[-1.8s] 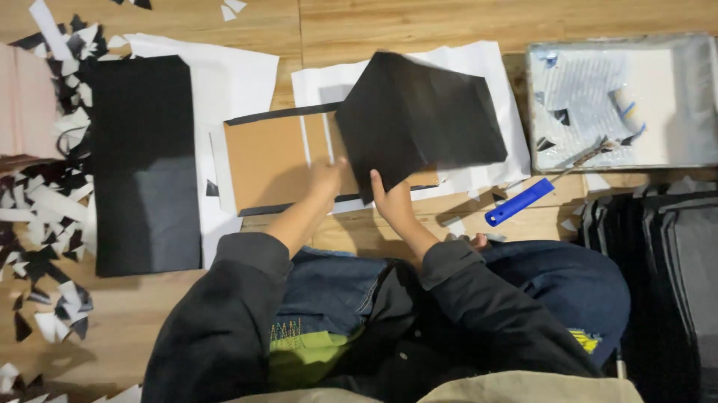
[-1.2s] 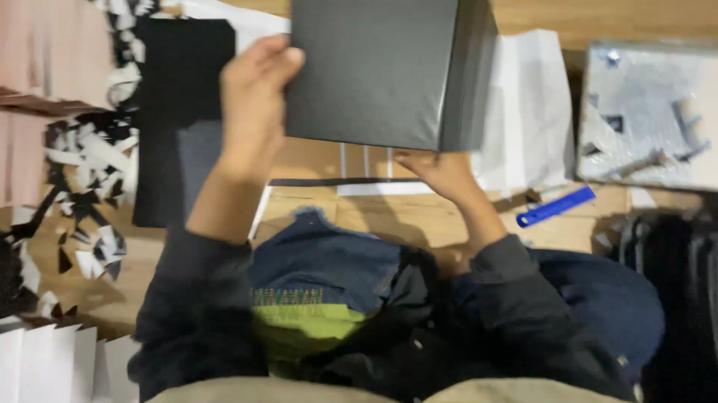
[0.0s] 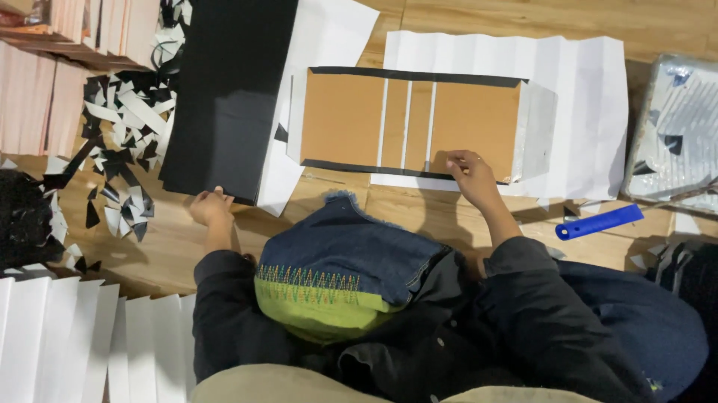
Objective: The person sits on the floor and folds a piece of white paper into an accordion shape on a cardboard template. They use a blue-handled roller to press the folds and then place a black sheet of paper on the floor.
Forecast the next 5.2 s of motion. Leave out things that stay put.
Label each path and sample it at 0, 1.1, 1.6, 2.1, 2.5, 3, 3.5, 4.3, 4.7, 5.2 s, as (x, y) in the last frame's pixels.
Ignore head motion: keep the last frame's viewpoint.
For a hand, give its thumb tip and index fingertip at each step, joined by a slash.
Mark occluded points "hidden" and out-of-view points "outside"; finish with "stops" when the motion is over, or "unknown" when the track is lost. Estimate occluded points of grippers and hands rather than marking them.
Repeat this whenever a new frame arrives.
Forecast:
black-covered cardboard book cover: (230, 90) (259, 90) (259, 90) (259, 90) (259, 90) (259, 90) hidden hidden hidden hidden
black-covered cardboard book cover: (413, 124) (444, 104) (539, 83) (511, 94) (508, 58) (200, 66) (231, 96) (239, 84) stops
black-covered cardboard book cover: hidden (421, 133) (421, 133) (421, 133) (421, 133) (421, 133) (421, 133) (425, 118) (428, 112) (580, 85)
left hand: (205, 196)/(204, 192) (352, 113)/(348, 135) (574, 48)/(607, 32) (416, 133)/(402, 132) (413, 55)/(403, 61) (189, 110)/(184, 131) (212, 182)/(208, 186) (321, 141)/(290, 131) (299, 145)/(308, 128) (469, 73)/(471, 66)
right hand: (448, 163)/(451, 155) (455, 179)/(480, 142) (458, 165)/(468, 175) (448, 159)/(454, 146) (466, 139)/(457, 137) (450, 162)/(450, 163) (450, 166)/(450, 162) (446, 170)/(454, 161) (436, 182)/(463, 149) (530, 132)/(523, 139)

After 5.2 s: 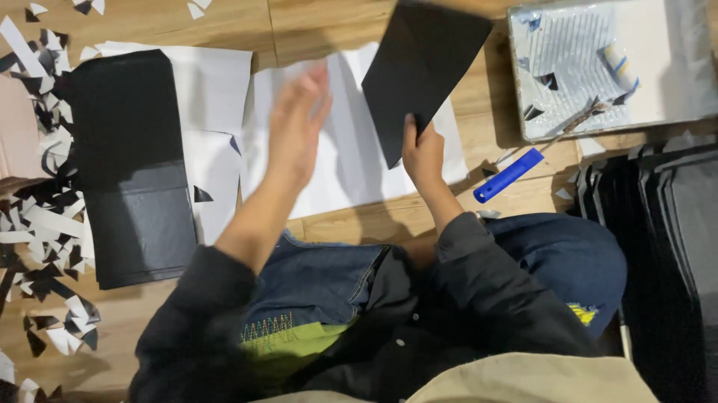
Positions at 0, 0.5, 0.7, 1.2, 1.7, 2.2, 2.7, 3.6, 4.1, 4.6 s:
black-covered cardboard book cover: (421, 69) (365, 95) (339, 76) (72, 153) (139, 180) (138, 176) (122, 185) (198, 177) stops
accordion-creased white paper sheet: (350, 134) (350, 134) (350, 134) (350, 134) (350, 134) (350, 134) (350, 134) (403, 120) (441, 133) (429, 130)
bundle of black covers: (679, 246) (679, 246) (679, 246) (679, 246) (679, 246) (679, 246) (679, 246) (679, 246) outside outside
left hand: (309, 95)/(315, 86) (328, 136)/(323, 135) (297, 108)/(293, 105) (95, 204)/(95, 207) (158, 263)/(151, 267) (162, 258)/(155, 261) (175, 251)/(140, 248) (387, 153)/(347, 118) (415, 158)/(401, 122) (445, 139)/(445, 112)
right hand: (412, 119)/(411, 126) (387, 128)/(387, 119) (392, 109)/(390, 95) (378, 101)/(350, 101) (371, 146)/(364, 148) (363, 160)/(359, 159) (355, 186)/(359, 166) (673, 171)/(710, 146) outside outside

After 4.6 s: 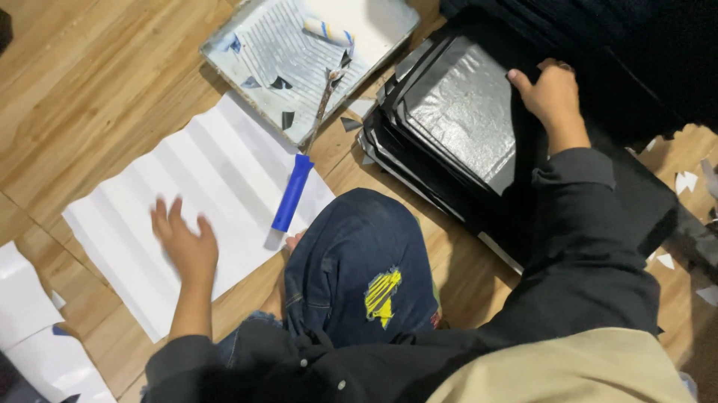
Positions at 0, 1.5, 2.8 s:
bundle of black covers: (567, 140) (523, 132) (498, 151)
left hand: (207, 215)/(187, 196) (503, 99)/(547, 61) (392, 162)/(409, 159)
right hand: (514, 73)/(545, 65) (530, 60)/(603, 59) (627, 159)/(630, 137)

